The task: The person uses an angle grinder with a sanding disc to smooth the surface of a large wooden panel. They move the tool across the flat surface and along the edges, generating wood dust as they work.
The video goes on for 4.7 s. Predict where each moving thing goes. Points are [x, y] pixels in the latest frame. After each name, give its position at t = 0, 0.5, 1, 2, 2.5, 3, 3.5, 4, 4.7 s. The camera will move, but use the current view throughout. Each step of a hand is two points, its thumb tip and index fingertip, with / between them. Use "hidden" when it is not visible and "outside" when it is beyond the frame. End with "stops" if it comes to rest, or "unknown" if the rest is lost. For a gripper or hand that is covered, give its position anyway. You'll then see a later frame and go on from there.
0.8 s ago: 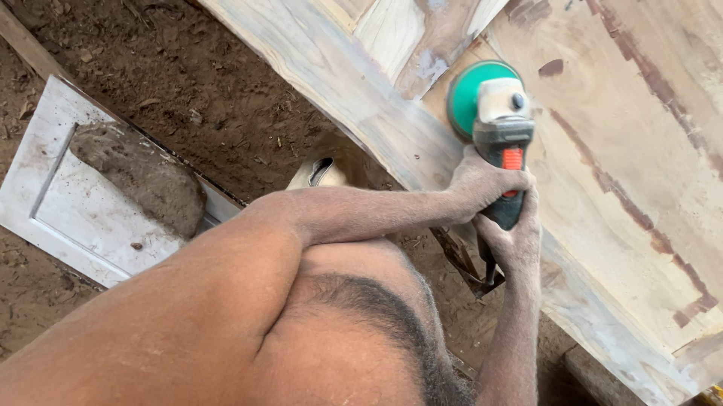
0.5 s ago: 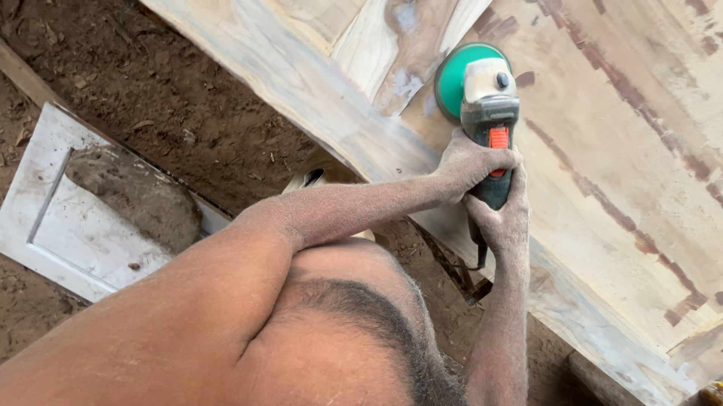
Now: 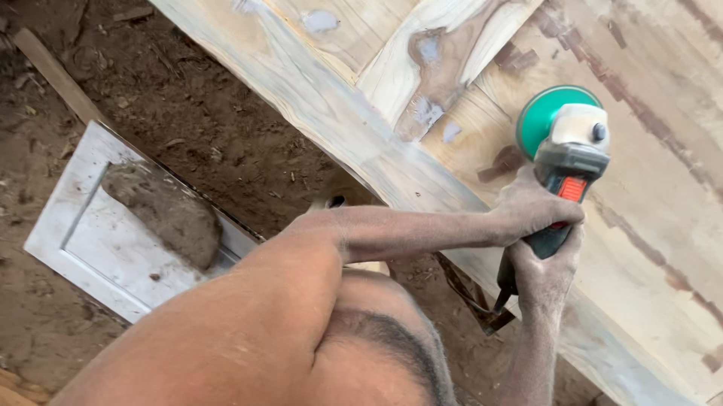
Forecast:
angle grinder with green sanding disc: [567, 171] [540, 125] [540, 110] [592, 83] [588, 93] [635, 142] [654, 189] [556, 187] [546, 119]
left hand: [584, 219]/[560, 187] [549, 168]/[513, 150] [550, 155]/[513, 138] [601, 129]/[561, 114] [604, 141]/[549, 116] [637, 189]/[595, 159] [648, 236]/[603, 193] [562, 232]/[528, 192] [559, 164]/[518, 132]
right hand: [519, 239]/[567, 213] [499, 198]/[524, 159] [504, 182]/[526, 148] [552, 156]/[577, 123] [553, 162]/[570, 133] [584, 200]/[605, 178] [593, 231]/[616, 205] [517, 249]/[540, 213] [512, 192]/[531, 158]

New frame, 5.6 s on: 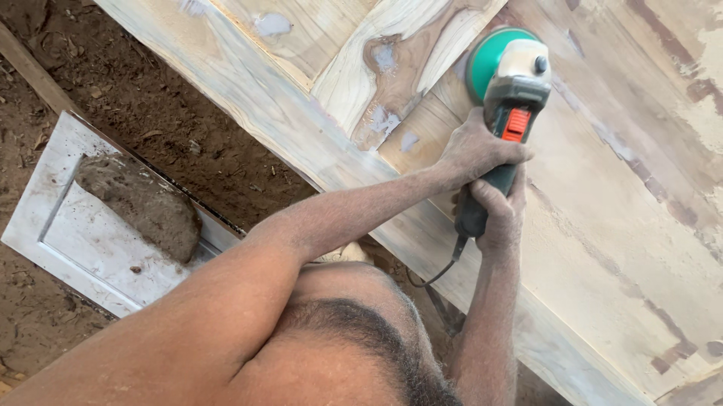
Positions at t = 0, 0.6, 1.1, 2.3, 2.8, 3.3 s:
angle grinder with green sanding disc: [512, 108] [537, 73] [540, 65] [588, 26] [599, 128] [588, 17]
left hand: [526, 156]/[490, 121] [551, 121]/[517, 98] [554, 116]/[520, 93] [600, 81]/[561, 60] [599, 173]/[562, 142] [593, 72]/[551, 50]
right hand: [474, 186]/[496, 148] [495, 153]/[520, 117] [496, 144]/[520, 112] [542, 107]/[563, 76] [542, 180]/[565, 158] [540, 96]/[562, 67]

